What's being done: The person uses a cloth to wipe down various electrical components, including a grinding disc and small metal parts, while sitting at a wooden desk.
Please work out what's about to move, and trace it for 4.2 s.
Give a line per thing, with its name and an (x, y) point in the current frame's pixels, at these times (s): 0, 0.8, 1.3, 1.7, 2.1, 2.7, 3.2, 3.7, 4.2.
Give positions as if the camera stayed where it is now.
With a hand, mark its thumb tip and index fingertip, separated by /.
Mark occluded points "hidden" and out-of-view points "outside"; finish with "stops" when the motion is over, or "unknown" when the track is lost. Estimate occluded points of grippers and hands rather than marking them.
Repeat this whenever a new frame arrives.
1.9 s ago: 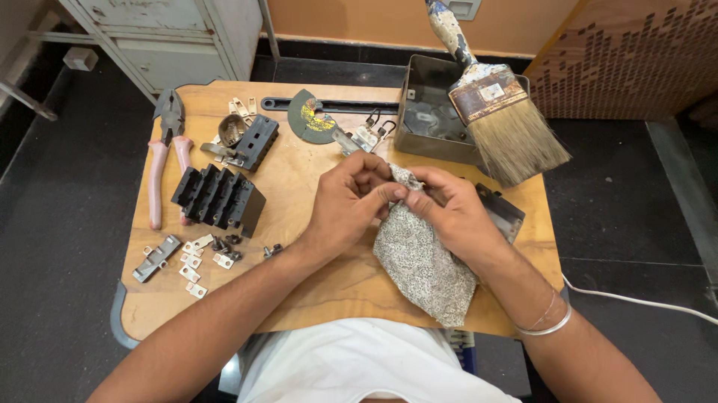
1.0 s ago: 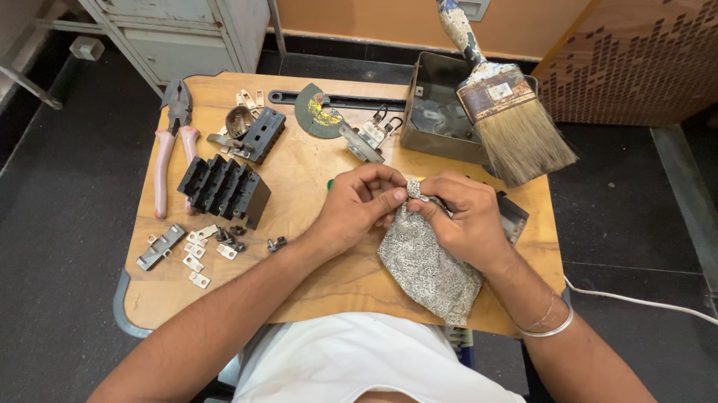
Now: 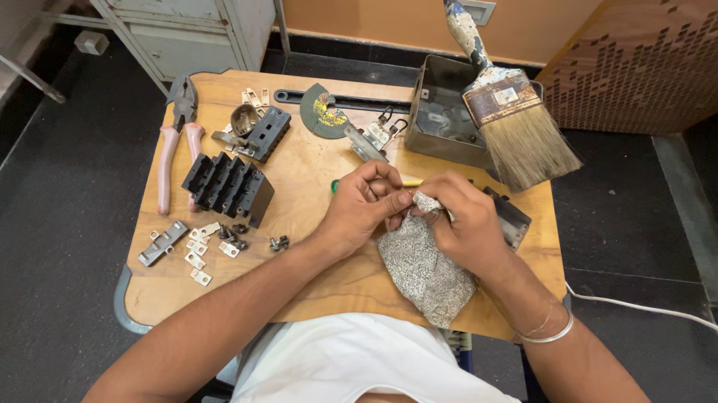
left hand: (406, 195)/(401, 187) (407, 213)/(406, 202) (402, 197)/(400, 197) (405, 201)/(403, 204) (403, 207)/(403, 196) (399, 218)/(406, 205) (403, 217)/(411, 188) (407, 214)/(407, 195) (406, 215)/(407, 197)
right hand: (419, 210)/(414, 195) (420, 201)/(418, 193) (413, 207)/(415, 189) (426, 210)/(417, 189) (421, 201)/(420, 196) (417, 201)/(429, 207) (422, 212)/(421, 198) (421, 216)/(423, 197) (426, 196)/(416, 198)

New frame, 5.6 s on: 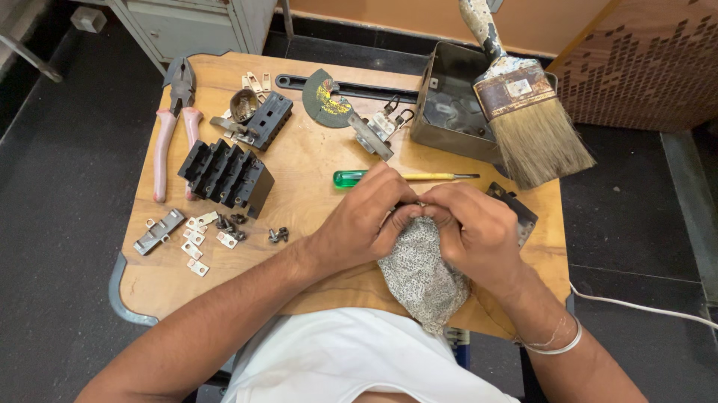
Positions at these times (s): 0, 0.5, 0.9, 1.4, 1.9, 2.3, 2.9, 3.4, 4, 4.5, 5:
speckled grey cloth: (423, 273) (431, 271) (421, 280) (423, 307) (418, 297) stops
small dark screw: hidden hidden (398, 174) (409, 180) (408, 183) (411, 185) (412, 192) (412, 188) (412, 183) (414, 186) (417, 189)
small green grinding disc fragment: hidden hidden (409, 206) (409, 206) (412, 208) (441, 185) (417, 190) (412, 204) (449, 186) (426, 188) (436, 195)
left hand: (420, 215)/(408, 205) (414, 220)/(415, 203) (393, 178)/(390, 167) (397, 185)/(401, 170) (402, 192)/(402, 177) (404, 191)/(409, 177) (409, 194)/(415, 185) (409, 189)/(415, 190) (404, 180)/(410, 183) (420, 199)/(425, 203) (413, 184)/(417, 192)
right hand: (429, 203)/(431, 195) (431, 218)/(424, 211) (431, 278)/(428, 270) (431, 283)/(419, 265) (415, 221)/(422, 193) (453, 190)/(447, 180) (427, 183)/(428, 193) (422, 194)/(426, 212) (460, 168)/(452, 199) (438, 167)/(442, 191) (451, 173)/(446, 204)

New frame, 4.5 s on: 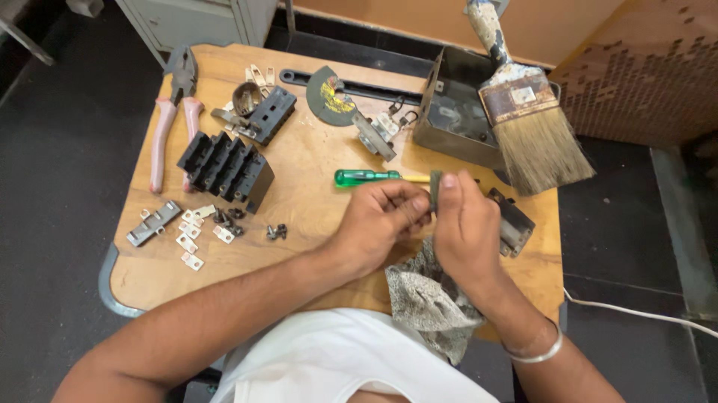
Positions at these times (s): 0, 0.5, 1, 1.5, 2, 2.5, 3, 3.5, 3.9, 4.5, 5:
small green grinding disc fragment: (435, 191) (445, 199) (447, 204) (446, 200) (441, 205) (438, 197) (443, 190) (449, 202) (432, 199) stops
left hand: (426, 202)/(430, 206) (419, 187)/(422, 195) (429, 184)/(427, 194) (431, 187)/(427, 195) (425, 180)/(422, 186) (424, 179)/(420, 186) (427, 182)/(423, 189) (420, 174)/(418, 182) stops
right hand: (447, 171)/(448, 195) (460, 177)/(452, 208) (460, 183)/(448, 213) (462, 182)/(450, 212) (454, 185)/(447, 212) (454, 181)/(448, 213) (457, 176)/(447, 209) (463, 190)/(452, 216) (451, 181)/(449, 213) (449, 188)/(442, 212) (454, 184)/(448, 216)

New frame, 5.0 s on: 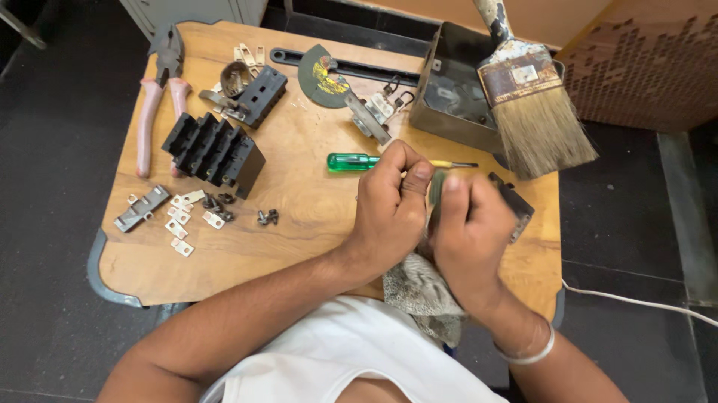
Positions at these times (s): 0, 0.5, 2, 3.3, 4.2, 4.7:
small dark screw: hidden (439, 173) hidden hidden (455, 194) (446, 186)
small green grinding disc fragment: (436, 191) (446, 199) (450, 188) (453, 195) (453, 164) (481, 198)
left hand: (427, 163)/(420, 174) (429, 158)/(422, 172) (432, 177)/(425, 180) (438, 191)/(435, 185) (441, 193)/(436, 186) (444, 187)/(436, 179)
right hand: (459, 171)/(451, 204) (467, 183)/(460, 213) (467, 170)/(465, 211) (470, 168)/(448, 201) (468, 145)/(455, 175) (456, 200)/(456, 183)

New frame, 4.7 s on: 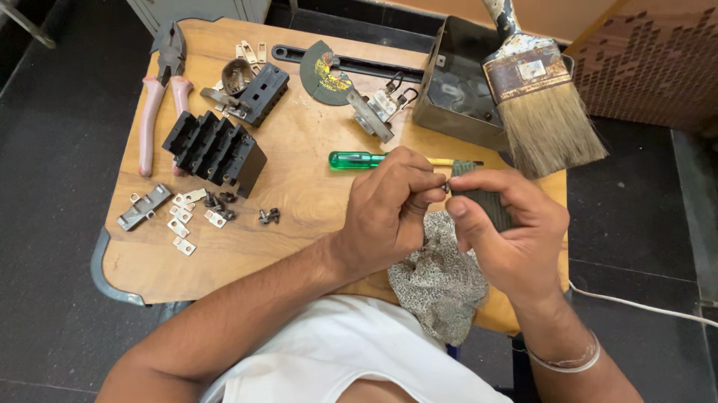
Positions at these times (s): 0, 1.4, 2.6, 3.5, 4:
small green grinding disc fragment: (480, 199) (451, 192) (445, 200) (453, 197) (456, 190)
left hand: (443, 188)/(434, 180) (434, 178)/(423, 181) (430, 170)/(429, 185) (439, 185)/(434, 189) (442, 188)/(431, 188)
right hand: (455, 201)/(455, 184) (465, 183)/(465, 172) (465, 189)/(463, 177) (473, 184)/(470, 172) (479, 185)/(477, 175)

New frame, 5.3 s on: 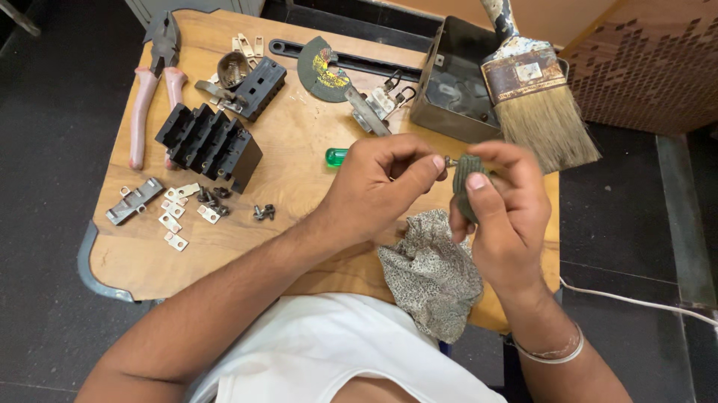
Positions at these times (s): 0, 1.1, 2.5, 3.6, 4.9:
small dark screw: (449, 162) hidden (455, 187) (456, 177) (450, 178)
small green grinding disc fragment: (466, 185) (466, 194) (467, 200) (475, 207) (460, 195)
left hand: (438, 164)/(441, 175) (450, 188)/(452, 179) (447, 198)/(453, 188) (441, 189)/(446, 173) (440, 188)/(445, 180)
right hand: (475, 179)/(469, 164) (482, 182)/(487, 172) (477, 188)/(480, 176) (488, 196)/(488, 185) (474, 185)/(479, 177)

